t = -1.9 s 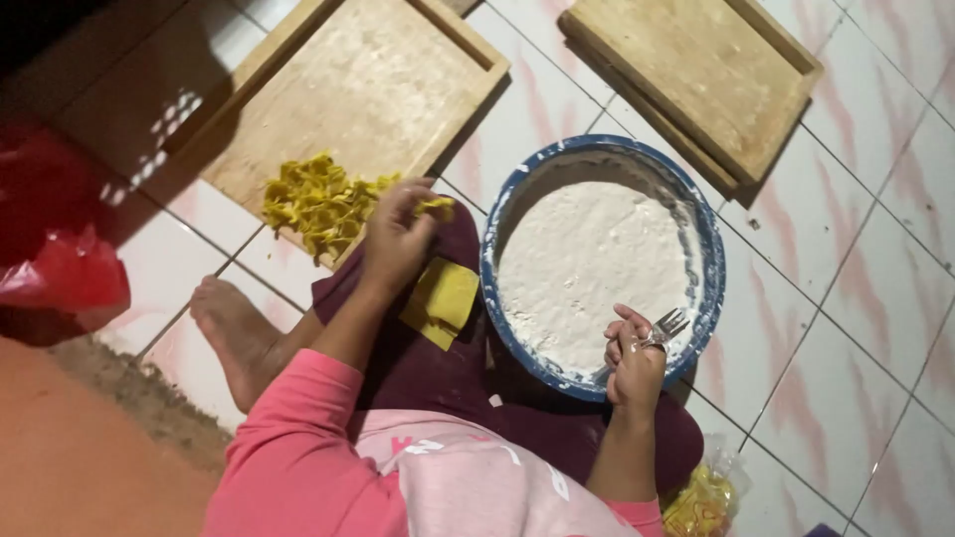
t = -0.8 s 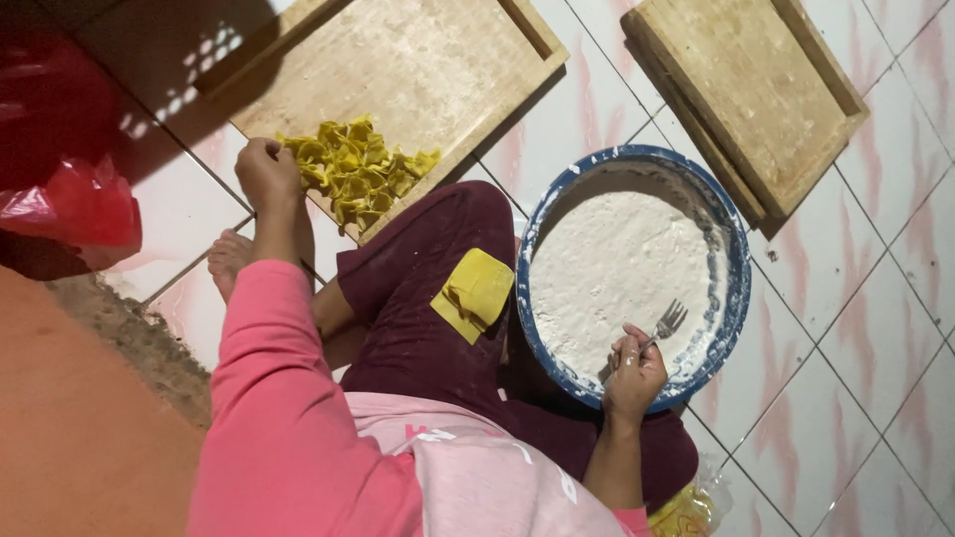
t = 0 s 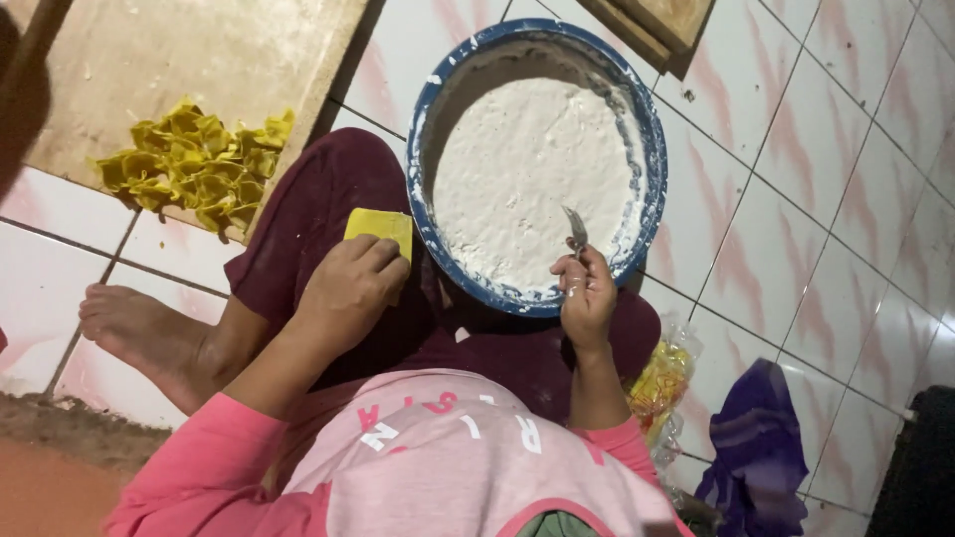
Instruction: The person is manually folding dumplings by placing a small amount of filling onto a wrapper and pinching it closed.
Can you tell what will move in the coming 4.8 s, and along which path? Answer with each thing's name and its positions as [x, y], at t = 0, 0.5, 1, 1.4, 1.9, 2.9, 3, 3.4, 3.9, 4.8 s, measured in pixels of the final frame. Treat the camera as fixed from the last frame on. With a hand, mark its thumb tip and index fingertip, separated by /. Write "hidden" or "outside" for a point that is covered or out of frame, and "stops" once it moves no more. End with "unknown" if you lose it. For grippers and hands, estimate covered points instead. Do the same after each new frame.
metal fork: [577, 239] [493, 249] [418, 233] [414, 225] [416, 228] [428, 229] [428, 228] [416, 240] [419, 230] [459, 249]
stack of yellow wrappers: [379, 239] [379, 231] [387, 250] [390, 248] [386, 246] [393, 255] [394, 256] [395, 252] [396, 251] [412, 265]
left hand: [398, 280]/[406, 265] [407, 259]/[404, 257] [371, 259]/[374, 250] [380, 260]/[382, 252] [384, 261]/[384, 254] [321, 237]/[315, 224] [335, 242]/[331, 229] [394, 263]/[388, 249] [392, 261]/[390, 247] [393, 262]/[398, 250]
right hand: [571, 258]/[566, 244] [491, 272]/[481, 260] [402, 268]/[403, 259] [390, 264]/[403, 255] [391, 263]/[403, 255] [415, 260]/[414, 254] [417, 257]/[414, 253] [408, 267]/[408, 267] [411, 259]/[405, 259] [442, 267]/[438, 262]

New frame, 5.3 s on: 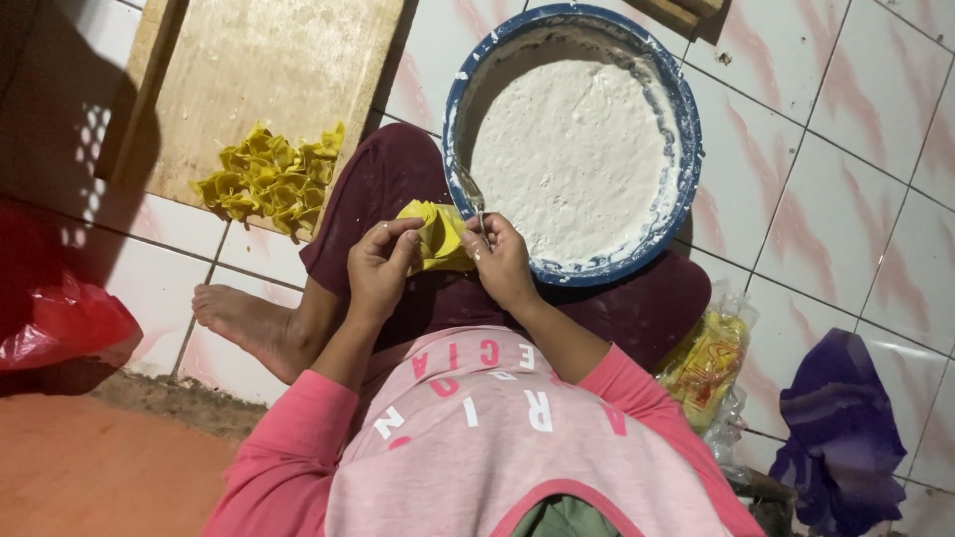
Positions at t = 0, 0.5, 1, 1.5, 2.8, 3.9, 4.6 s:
metal fork: [477, 210] [473, 233] [463, 221] [454, 228] stops
left hand: [416, 236]/[422, 225] [414, 238]/[420, 228] [426, 246]/[430, 235] [434, 256]/[432, 238] stops
right hand: [465, 234]/[466, 228] [468, 261]/[467, 256] [454, 253]/[450, 249] [442, 260]/[441, 251] [440, 253]/[438, 251] [446, 258]/[446, 252] [438, 261]/[436, 256]

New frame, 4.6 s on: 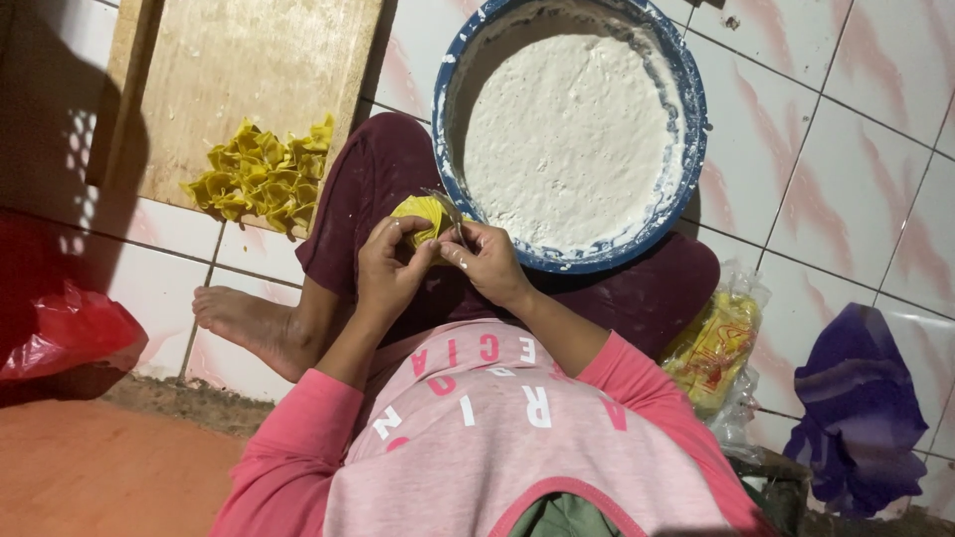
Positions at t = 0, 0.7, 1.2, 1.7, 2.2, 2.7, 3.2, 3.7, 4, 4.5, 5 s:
metal fork: [455, 219] [455, 216] [463, 211] [455, 211] [463, 208] [470, 212] [471, 208] [497, 193] [510, 195] [500, 211] [527, 213]
yellow dumpling wrapper: [425, 216] [425, 213] [427, 214] [425, 211] [429, 211] [433, 212] [434, 216] [456, 217] [468, 222] [462, 232] [462, 220]
stack of yellow wrappers: [422, 225] [422, 222] [428, 225] [423, 220] [428, 223] [431, 224] [431, 226] [426, 227] [431, 229] [378, 224] [378, 224]
left hand: [434, 242]/[428, 226] [432, 244]/[432, 225] [428, 243]/[429, 225] [434, 243]/[434, 225] [429, 241]/[429, 224] [428, 239]/[430, 222] [424, 235]/[426, 220] [411, 232]/[411, 218] [443, 244]/[438, 224] [470, 252]/[459, 227] [429, 217]/[435, 217]
right hand: [436, 248]/[434, 244] [432, 244]/[432, 243] [445, 238]/[443, 237] [433, 238]/[432, 241] [448, 236]/[446, 236] [452, 235]/[450, 231] [451, 233]/[452, 230] [475, 222]/[476, 219] [487, 224]/[486, 222] [471, 239]/[474, 230] [493, 230]/[492, 229]

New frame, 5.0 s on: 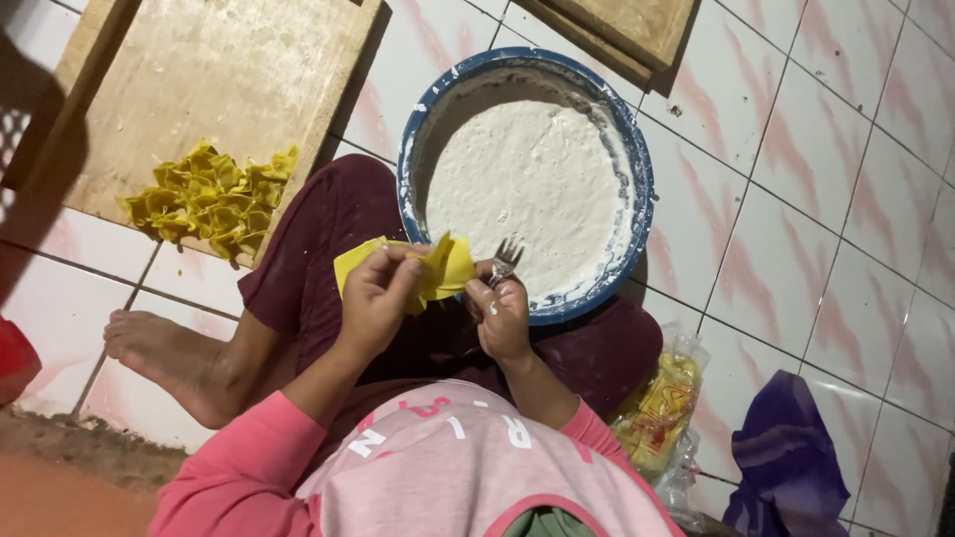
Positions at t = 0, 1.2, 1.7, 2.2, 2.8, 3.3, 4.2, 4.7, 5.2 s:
metal fork: [503, 265] [525, 278] [510, 285] [520, 288] [510, 289] [569, 239] [555, 240] [590, 237] [562, 260]
yellow dumpling wrapper: [445, 267] [385, 241] [390, 244] [388, 246] [394, 235] [531, 214] [531, 225] [530, 228] [524, 217]
left hand: [417, 261]/[423, 262] [355, 232]/[366, 226] [368, 245]/[374, 231] [363, 243]/[374, 232] [371, 221]/[383, 208] [512, 192]/[523, 193] [516, 203]/[517, 218] [506, 197]/[519, 208] [497, 196]/[507, 208]
right hand: [471, 278]/[470, 278] [529, 280]/[517, 262] [524, 287]/[511, 288] [538, 297]/[529, 293] [529, 295]/[520, 288] [575, 257]/[573, 252] [575, 253]/[570, 240] [599, 250]/[598, 241] [575, 275]/[570, 271]

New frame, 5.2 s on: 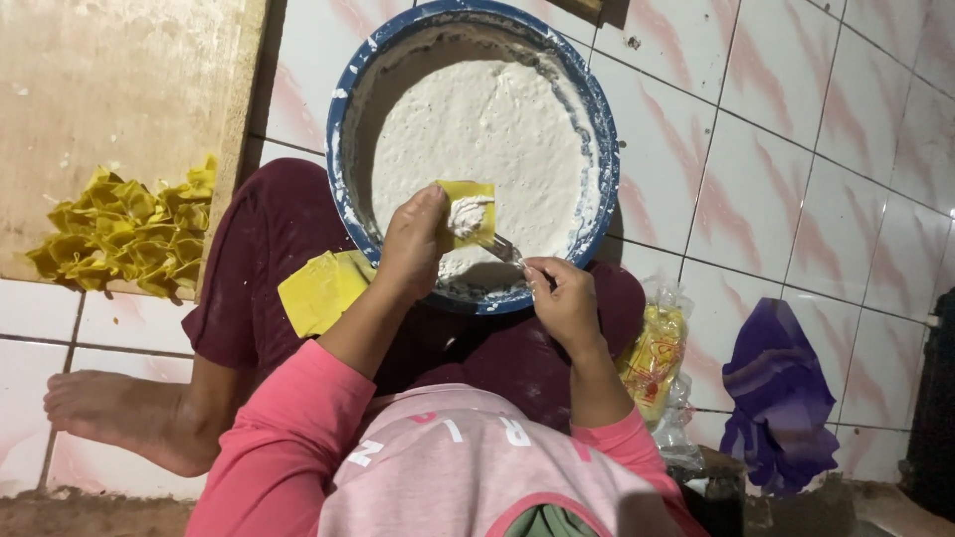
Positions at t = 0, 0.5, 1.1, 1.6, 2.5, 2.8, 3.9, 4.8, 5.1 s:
metal fork: [513, 257] [507, 264] [536, 247] [519, 265] [562, 245] [548, 248] [525, 237] [479, 258] [477, 256]
yellow dumpling wrapper: [467, 213] [482, 235] [495, 243] [492, 256] [499, 252] [503, 256] [502, 245] [109, 236] outside
left hand: [434, 195]/[447, 206] [446, 211]/[469, 223] [465, 219]/[490, 217] [495, 253]/[498, 238] [487, 240]/[491, 234] [492, 246]/[494, 238] [499, 260]/[508, 232] [140, 231]/[125, 231] [10, 273]/outside
right hand: [529, 271]/[524, 268] [497, 263]/[498, 252] [504, 244]/[512, 239] [498, 266]/[504, 247] [535, 251]/[535, 238] [520, 256]/[519, 252] [503, 253]/[500, 248] [489, 263]/[485, 257] [494, 272]/[488, 257]

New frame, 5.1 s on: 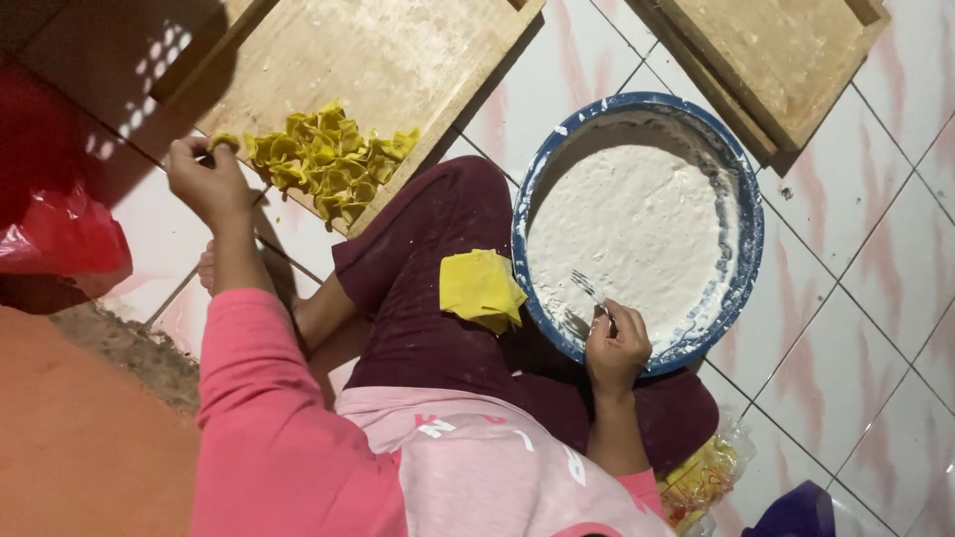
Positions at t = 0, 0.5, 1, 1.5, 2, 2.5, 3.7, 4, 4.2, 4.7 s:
yellow dumpling wrapper: [221, 143] [221, 133] [242, 144] stops
yellow dumpling wrapper: hidden hidden hidden hidden hidden hidden [509, 278] [513, 277] [512, 261] [605, 191]
folded yellow dumpling: [400, 145] [400, 145] [400, 145] [400, 145] [396, 133] [383, 143] [427, 156] stops
left hand: [220, 145]/[210, 147] [213, 141]/[209, 137] [239, 151]/[237, 152] [380, 126]/[382, 108] [400, 134]/[402, 129] [389, 142]/[388, 141] [507, 296]/[506, 293] [505, 285]/[501, 282] [490, 244]/[490, 248] [602, 198]/[594, 162]

